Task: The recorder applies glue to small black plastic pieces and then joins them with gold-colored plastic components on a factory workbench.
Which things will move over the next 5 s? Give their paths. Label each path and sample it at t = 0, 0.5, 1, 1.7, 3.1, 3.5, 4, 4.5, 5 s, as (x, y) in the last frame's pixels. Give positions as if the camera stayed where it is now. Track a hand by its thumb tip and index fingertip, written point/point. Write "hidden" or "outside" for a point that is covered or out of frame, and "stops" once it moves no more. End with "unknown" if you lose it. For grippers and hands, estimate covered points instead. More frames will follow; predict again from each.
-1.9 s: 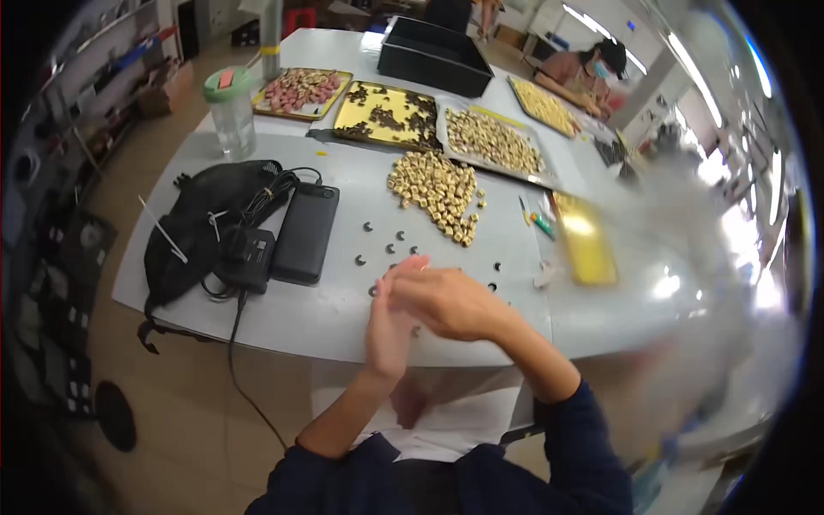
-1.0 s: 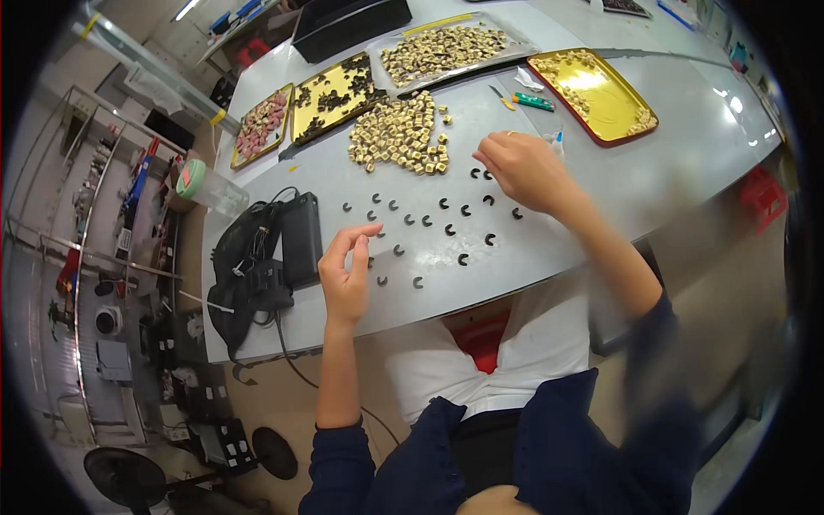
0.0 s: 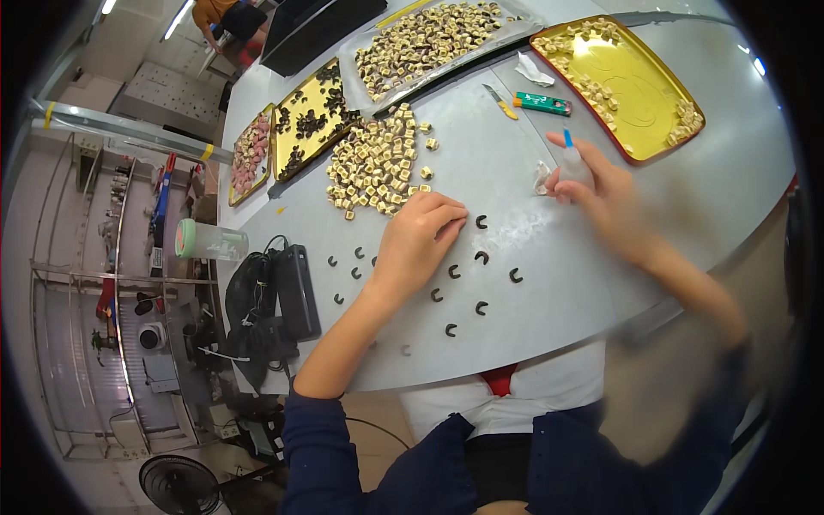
clear glue bottle with blue nozzle: (574, 169) (529, 120) (532, 138) (539, 149) (530, 167) stops
left hand: (461, 226)/(464, 214) (472, 265)/(483, 240) (379, 392)/(540, 360) (475, 241)/(464, 193) (473, 236)/(469, 212) stops
right hand: (562, 187)/(552, 138) (530, 113)/(516, 98) (541, 132)/(535, 119) (542, 128)/(521, 128) (523, 146)/(515, 150) (510, 164)/(508, 164) (508, 168)/(509, 167) stops

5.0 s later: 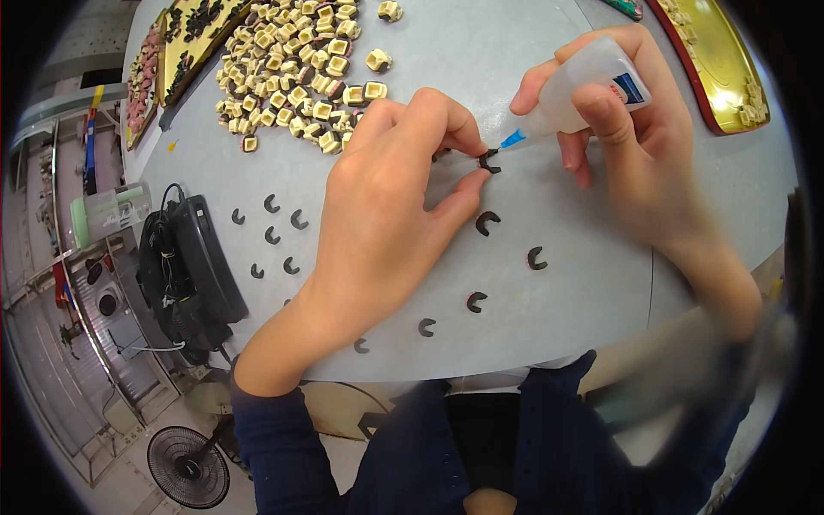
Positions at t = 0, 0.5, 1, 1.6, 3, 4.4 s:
clear glue bottle with blue nozzle: (583, 88) (616, 55) (545, 59) (528, 65) (498, 174) (587, 161)
left hand: (471, 174)/(466, 142) (421, 153)/(418, 110) (424, 150)/(424, 106) (425, 152)/(424, 102) (349, 242)/(323, 217) (270, 339)/(260, 342)
right hand: (591, 92)/(565, 70) (661, 24)/(617, 38) (532, 30)/(530, 48) (516, 35)/(520, 39) (481, 217)/(487, 150) (611, 150)/(580, 126)

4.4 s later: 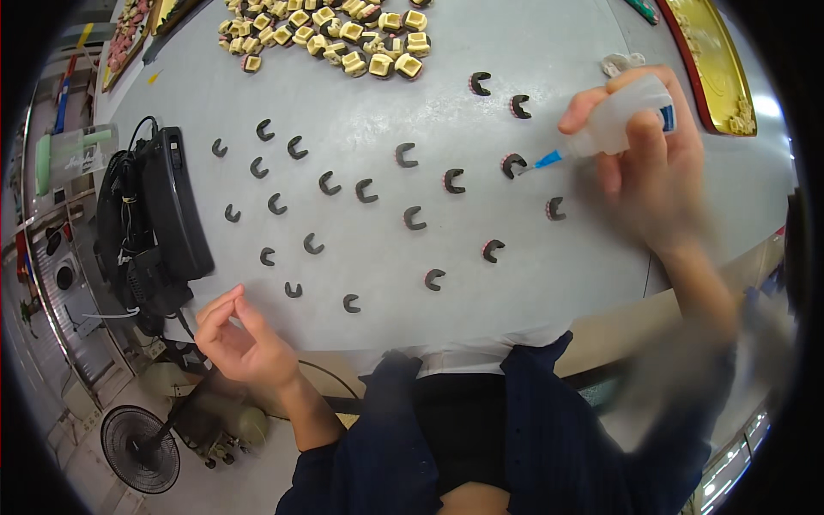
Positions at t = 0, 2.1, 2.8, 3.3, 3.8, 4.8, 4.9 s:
clear glue bottle with blue nozzle: (621, 118) (595, 209) (639, 139) (637, 139) (642, 134) (544, 271) (543, 271)
right hand: (650, 107)/(611, 92) (605, 220)/(586, 163) (668, 129)/(622, 110) (658, 132)/(617, 110) (667, 128)/(622, 107) (542, 285)/(550, 231) (540, 284)/(552, 234)

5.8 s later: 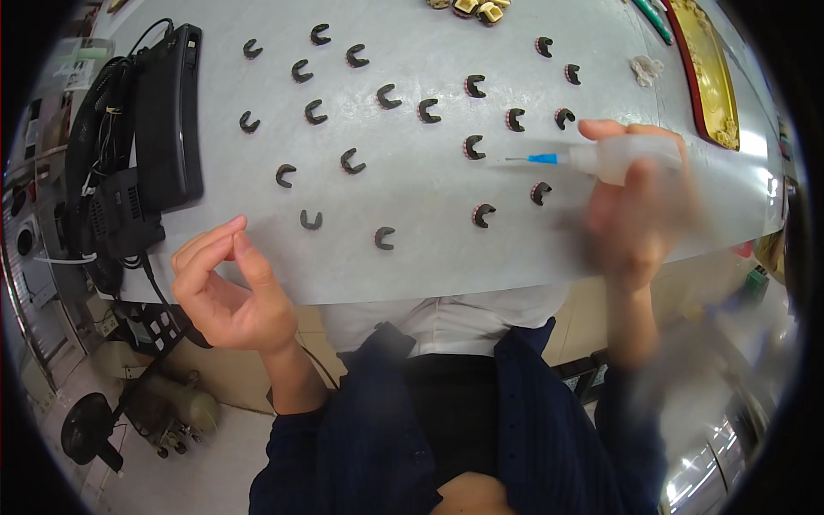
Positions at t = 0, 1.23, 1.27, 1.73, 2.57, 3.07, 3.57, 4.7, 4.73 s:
clear glue bottle with blue nozzle: (627, 158) (626, 149) (632, 150) (631, 150) (627, 136) (561, 116) (555, 111) (504, 236) (505, 235)
right hand: (640, 162)/(630, 139) (641, 153)/(625, 130) (648, 152)/(632, 132) (642, 139)/(637, 132) (661, 131)/(623, 97) (569, 102)/(566, 88) (560, 108)/(563, 80) (478, 258)/(522, 196) (478, 254)/(522, 194)

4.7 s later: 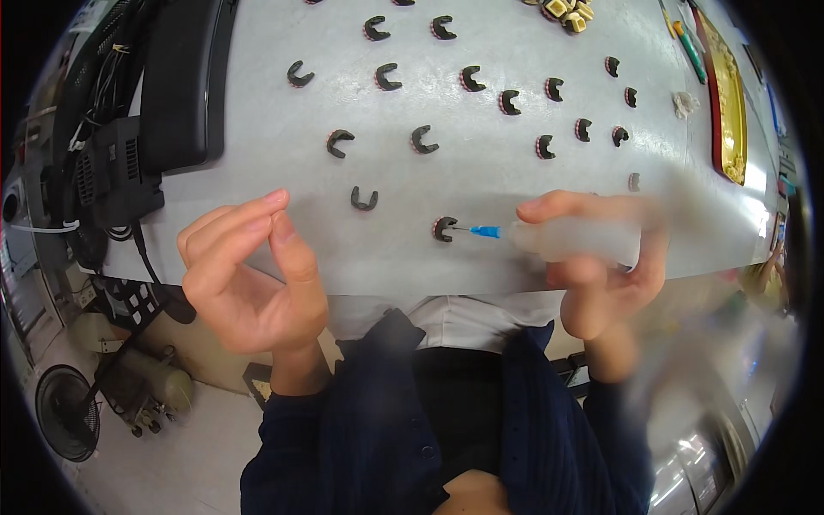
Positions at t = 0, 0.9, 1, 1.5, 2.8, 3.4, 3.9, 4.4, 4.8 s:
clear glue bottle with blue nozzle: (577, 239) (526, 200) (511, 200) (495, 205) (396, 176) (394, 176) (334, 180) (695, 97) (681, 58)
left hand: (279, 210)/(253, 222) (371, 212)/(333, 188) (373, 213)/(329, 184) (276, 212)/(196, 225) (277, 197)/(225, 218) (277, 200)/(228, 217) (314, 327)/(275, 316) unknown
right hand: (556, 256)/(591, 203) (559, 197)/(558, 143) (534, 203)/(545, 145) (500, 216)/(526, 148) (469, 159)/(473, 102) (465, 159)/(479, 103) (590, 179)/(552, 83) (712, 120)/(687, 75) (702, 128)/(703, 105)

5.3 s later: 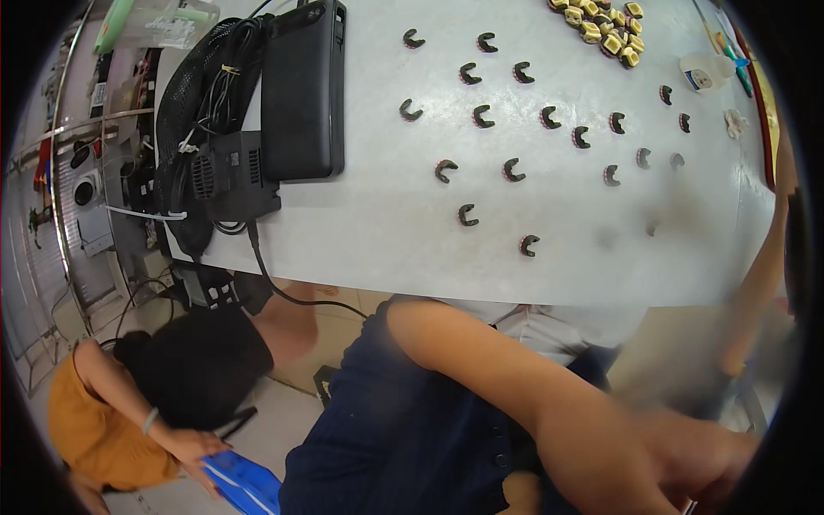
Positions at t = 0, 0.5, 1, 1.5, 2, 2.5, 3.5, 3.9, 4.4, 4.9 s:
black U-shaped plastic piece: (444, 170) (444, 170) (444, 170) (444, 170) (444, 170) (444, 170) (434, 168) (409, 173) (596, 282) (686, 239)
small gold plastic component: hidden hidden hidden hidden hidden hidden hidden hidden (745, 224) (690, 218)
left hand: outside (545, 275)/(574, 280) (410, 180)/(414, 140) (416, 180)/(421, 139) (425, 183)/(431, 142) (459, 187)/(462, 143) (427, 181)/(425, 128) (408, 184)/(377, 124) (581, 287)/(595, 229) (656, 242)/(724, 196)

